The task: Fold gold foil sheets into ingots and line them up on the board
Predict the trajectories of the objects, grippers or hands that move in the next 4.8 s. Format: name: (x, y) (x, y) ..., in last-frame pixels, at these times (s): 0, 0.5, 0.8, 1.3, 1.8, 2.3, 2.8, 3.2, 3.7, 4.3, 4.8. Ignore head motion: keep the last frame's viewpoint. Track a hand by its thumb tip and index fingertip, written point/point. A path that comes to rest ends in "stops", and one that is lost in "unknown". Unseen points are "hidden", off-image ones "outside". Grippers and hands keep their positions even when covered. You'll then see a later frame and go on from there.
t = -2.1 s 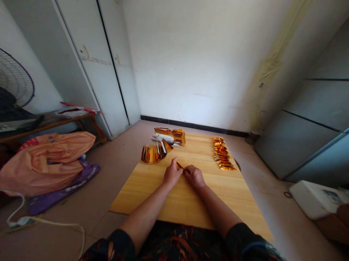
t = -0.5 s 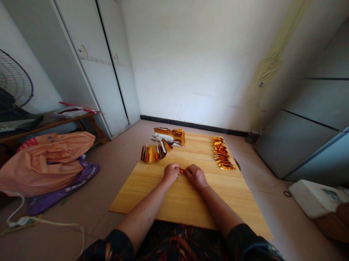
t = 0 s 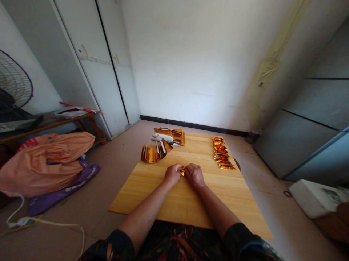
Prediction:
folded gold foil ingot: (182, 172) (185, 172) (184, 171) (184, 172) (185, 171) (189, 174) (230, 174) (230, 171) stops
left hand: (179, 172)/(183, 167) (179, 171)/(181, 165) (183, 173)/(181, 162) (182, 175)/(179, 158) (185, 174)/(179, 160) (186, 176)/(180, 160) (183, 177)/(180, 162) (182, 176)/(180, 162) (182, 177)/(181, 163) (179, 172)/(182, 169) (159, 152)/(159, 155)
right hand: (186, 168)/(185, 172) (189, 173)/(188, 171) (190, 171)/(189, 175) (189, 170)/(189, 173) (192, 175)/(191, 174) (195, 172)/(195, 176) (240, 175)/(239, 179) (240, 172)/(238, 175) (236, 171)/(237, 174) (206, 175)/(206, 179) (189, 175)/(188, 179)

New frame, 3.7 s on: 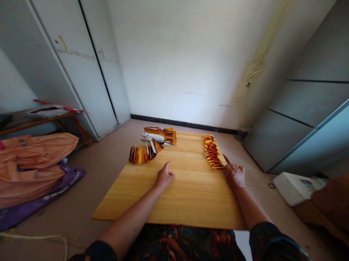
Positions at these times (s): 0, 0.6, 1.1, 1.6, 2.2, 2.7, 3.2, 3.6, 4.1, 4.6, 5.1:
gold foil sheet with white back: hidden hidden hidden hidden (156, 154) (173, 159) (178, 180) (180, 182) (177, 183) (178, 183) (179, 180)
left hand: (173, 176)/(172, 162) (170, 172)/(173, 168) (150, 153)/(150, 156) unknown
right hand: (225, 168)/(226, 171) (197, 173)/(197, 178) (180, 175)/(180, 179) (180, 175)/(180, 178) (179, 175)/(177, 174) (180, 166)/(184, 155) (185, 169)/(183, 161) (183, 172)/(180, 161) (183, 175)/(180, 164) (182, 176)/(181, 175) (184, 174)/(183, 173)

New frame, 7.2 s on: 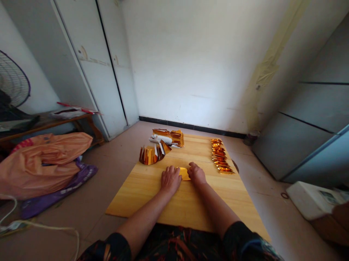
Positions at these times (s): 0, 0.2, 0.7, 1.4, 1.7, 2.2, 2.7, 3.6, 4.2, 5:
right hand: (190, 170)/(189, 166) (191, 170)/(189, 166) (190, 170)/(189, 166) (190, 170)/(188, 169) (188, 170)/(188, 171) (188, 171)/(187, 172) (188, 172)/(188, 172) (190, 170)/(190, 170) (196, 170)/(194, 168) (191, 183)/(191, 187)

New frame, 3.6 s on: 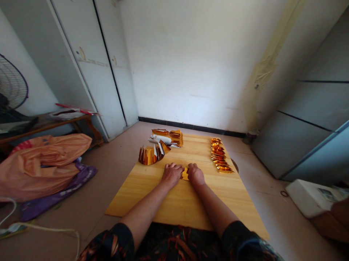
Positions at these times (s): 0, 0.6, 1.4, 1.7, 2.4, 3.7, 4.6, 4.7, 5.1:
left hand: (182, 173)/(185, 170) (182, 175)/(185, 170) (181, 177)/(185, 170) (178, 178)/(184, 170) (176, 177)/(183, 170) (182, 181)/(182, 177) (180, 170)/(181, 167) stops
right hand: (190, 170)/(189, 169) (196, 169)/(193, 168) (191, 183)/(191, 187) unknown

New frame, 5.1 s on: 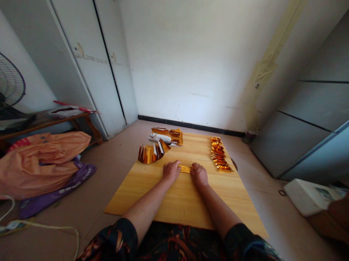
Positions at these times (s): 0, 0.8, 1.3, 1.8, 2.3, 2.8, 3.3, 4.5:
left hand: (179, 168)/(180, 163) (180, 170)/(182, 171) (180, 170)/(181, 170) (177, 170)/(182, 170) (178, 170)/(181, 166) (179, 172)/(181, 167) (180, 171)/(181, 168) (181, 171)/(180, 173)
right hand: (192, 168)/(192, 167) (187, 169)/(191, 167) (184, 170)/(192, 165) (194, 172)/(193, 170) stops

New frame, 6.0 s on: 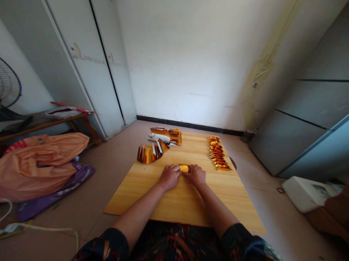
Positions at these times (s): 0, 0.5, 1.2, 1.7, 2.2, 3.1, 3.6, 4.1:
right hand: (185, 172)/(190, 172) (193, 174)/(191, 172) (188, 169)/(194, 158) (198, 171)/(198, 161) (194, 174)/(191, 173) (197, 172)/(194, 169) (193, 174)/(190, 173) (192, 181)/(191, 179)

